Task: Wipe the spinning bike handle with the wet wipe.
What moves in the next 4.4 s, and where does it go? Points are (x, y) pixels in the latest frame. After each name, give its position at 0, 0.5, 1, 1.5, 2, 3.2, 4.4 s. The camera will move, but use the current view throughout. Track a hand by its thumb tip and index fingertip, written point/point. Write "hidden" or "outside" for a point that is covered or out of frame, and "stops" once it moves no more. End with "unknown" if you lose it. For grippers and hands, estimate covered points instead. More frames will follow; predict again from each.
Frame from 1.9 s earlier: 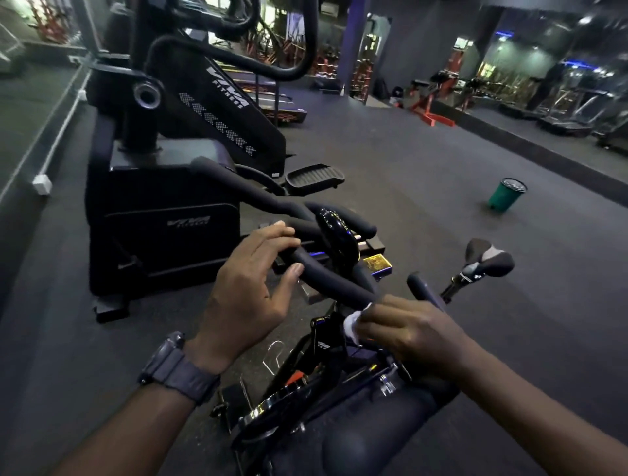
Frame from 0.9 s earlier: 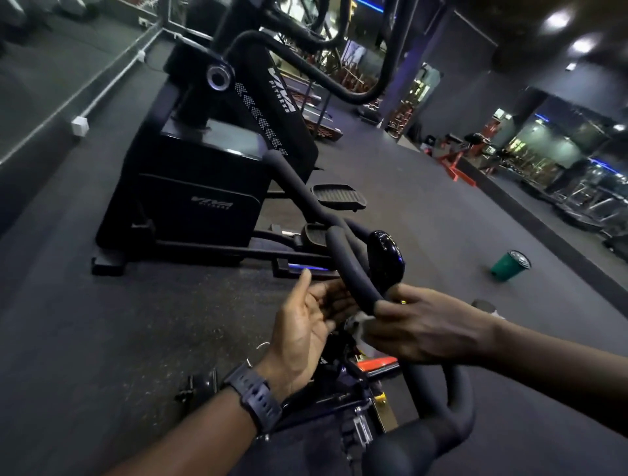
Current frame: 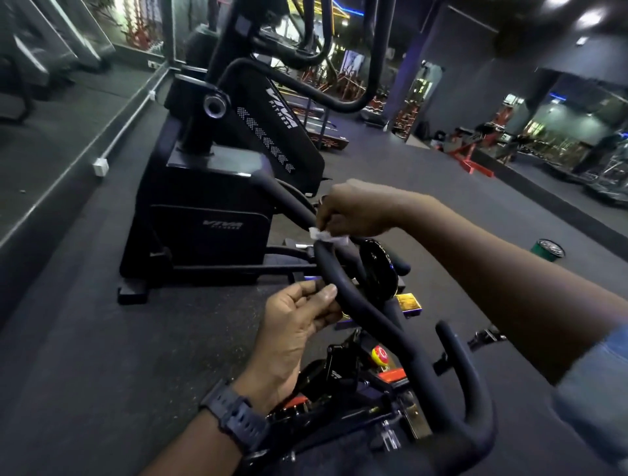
white wet wipe: (326, 236) (374, 242) (372, 335) (399, 347) (386, 312) (401, 284) (423, 342)
left hand: (331, 289)/(338, 288) (351, 283)/(341, 252) (331, 284)/(338, 262) (378, 303)/(371, 296) (373, 271)/(379, 232) (376, 251)/(377, 240) (437, 352)/(421, 339)
right hand: (331, 227)/(319, 232) (381, 233)/(372, 235) (382, 337)/(372, 336) (408, 353)/(403, 347) (400, 324)/(393, 315) (401, 277)/(400, 269) (434, 344)/(421, 344)

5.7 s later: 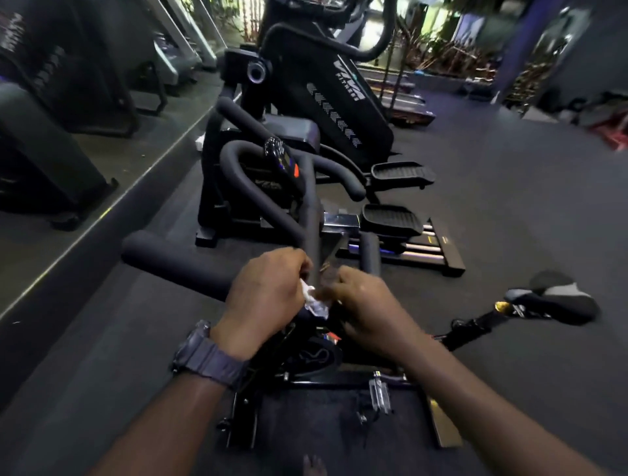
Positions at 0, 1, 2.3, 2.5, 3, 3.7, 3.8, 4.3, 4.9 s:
white wet wipe: (314, 301) (383, 246) (372, 230) (378, 286) (364, 312) (283, 325) (256, 320) (277, 299) (176, 264)
left hand: (298, 272)/(309, 267) (359, 279)/(357, 265) (364, 252)/(366, 246) (361, 262)/(366, 255) (341, 317)/(345, 309) (257, 304)/(262, 304) (253, 302)/(255, 299) (214, 291)/(215, 280) (153, 260)/(135, 228)
right hand: (330, 310)/(312, 300) (391, 251)/(381, 244) (379, 234)/(369, 232) (364, 286)/(356, 283) (356, 315)/(345, 293) (264, 332)/(265, 321) (235, 326)/(236, 311) (281, 317)/(278, 300) (183, 274)/(177, 235)

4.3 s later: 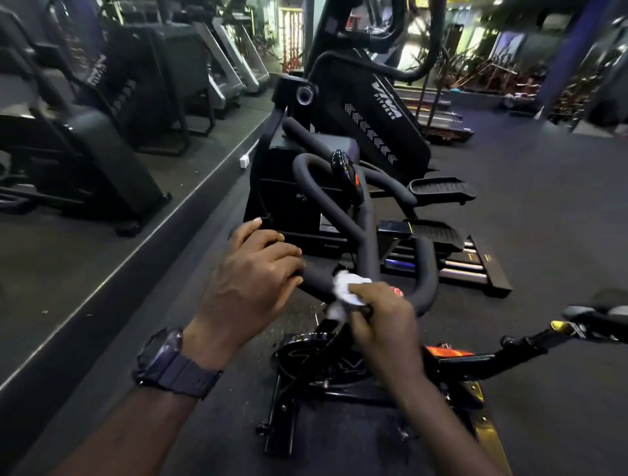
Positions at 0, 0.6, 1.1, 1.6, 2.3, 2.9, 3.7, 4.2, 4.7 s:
white wet wipe: (347, 290) (270, 252) (213, 225) (245, 240) (331, 313) (390, 295) (426, 270) (440, 270) (438, 260)
left hand: (298, 278)/(299, 268) (255, 247)/(244, 220) (223, 235)/(225, 229) (215, 244)/(220, 233) (264, 257)/(273, 244) (344, 304)/(353, 301) (420, 297)/(424, 288) (437, 274)/(431, 254) (441, 267)/(438, 251)
right hand: (351, 306)/(348, 290) (277, 260)/(269, 229) (219, 222)/(209, 204) (253, 263)/(238, 251) (349, 322)/(355, 324) (400, 298)/(390, 286) (440, 280)/(428, 273) (454, 288)/(436, 281) (443, 263)/(432, 255)

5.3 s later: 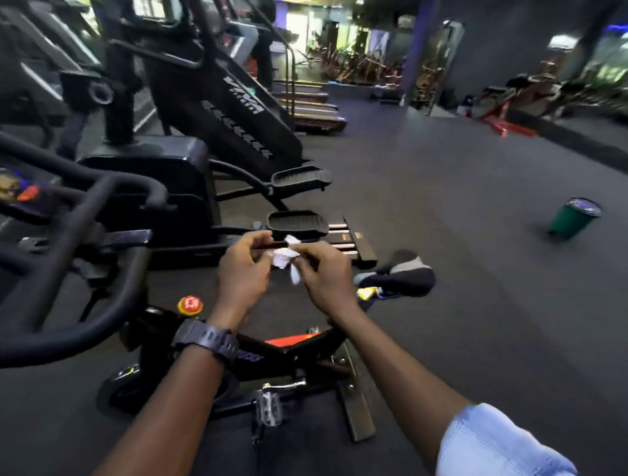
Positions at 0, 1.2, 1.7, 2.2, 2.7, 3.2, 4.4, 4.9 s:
white wet wipe: (286, 257) (398, 264) (399, 263) (397, 249) (411, 262) (424, 262) (417, 278) (390, 272)
left hand: (268, 254)/(271, 235) (376, 275)/(379, 269) (388, 266)/(386, 257) (384, 260)/(386, 254) (397, 261)/(395, 253) (405, 273)/(407, 262) (374, 280)/(378, 269) (352, 275)/(359, 269)
right hand: (297, 260)/(293, 247) (405, 262)/(402, 265) (410, 268)/(406, 268) (407, 251)/(401, 249) (419, 265)/(414, 268) (432, 268)/(427, 263) (421, 286)/(417, 277) (396, 280)/(391, 271)

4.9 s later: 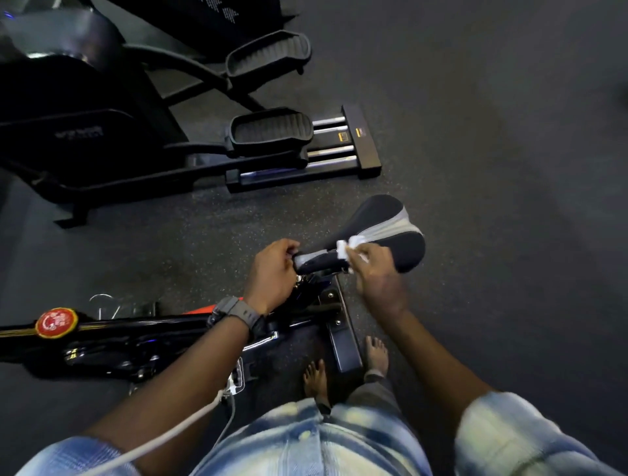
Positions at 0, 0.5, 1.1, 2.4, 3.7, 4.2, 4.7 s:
white wet wipe: (349, 247) (330, 245) (306, 242) (395, 216) (304, 215) hidden hidden
left hand: (283, 261)/(297, 248) (273, 244)/(278, 235) (273, 220)/(288, 233) (320, 210)/(335, 227) (297, 229)/(296, 215) unknown
right hand: (357, 260)/(352, 245) (292, 262)/(291, 263) (323, 249)/(312, 240) (405, 225)/(403, 221) (310, 216)/(308, 215) unknown

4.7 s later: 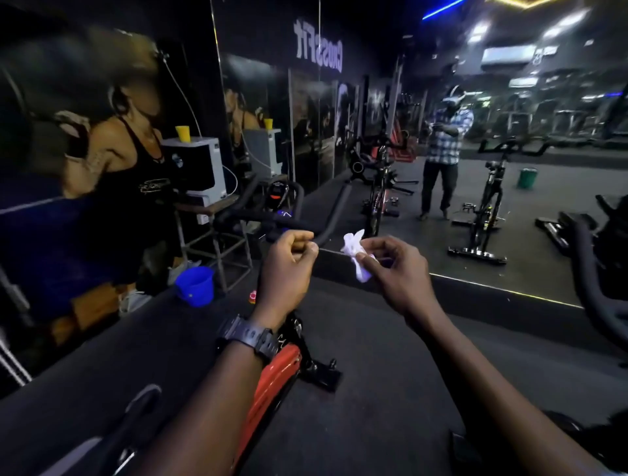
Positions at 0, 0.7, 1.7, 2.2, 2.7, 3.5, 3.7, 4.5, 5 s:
white wet wipe: (356, 251) (349, 210) (331, 212) (340, 182) (329, 203) (345, 207) (354, 193) (342, 178) (344, 187)
left hand: (313, 247)/(314, 236) (328, 207)/(328, 202) (329, 201)/(335, 204) (326, 185)/(335, 199) (323, 183)/(331, 193) (336, 198)/(338, 195) (343, 196)/(341, 193) (346, 188)/(342, 187) (347, 194)/(343, 192)
right hand: (359, 255)/(360, 251) (356, 211)/(351, 212) (329, 218)/(329, 217) (345, 183)/(344, 187) (330, 207)/(329, 209) (345, 210)/(344, 211) (347, 197)/(346, 194) (343, 182)/(338, 179) (349, 186)/(344, 188)

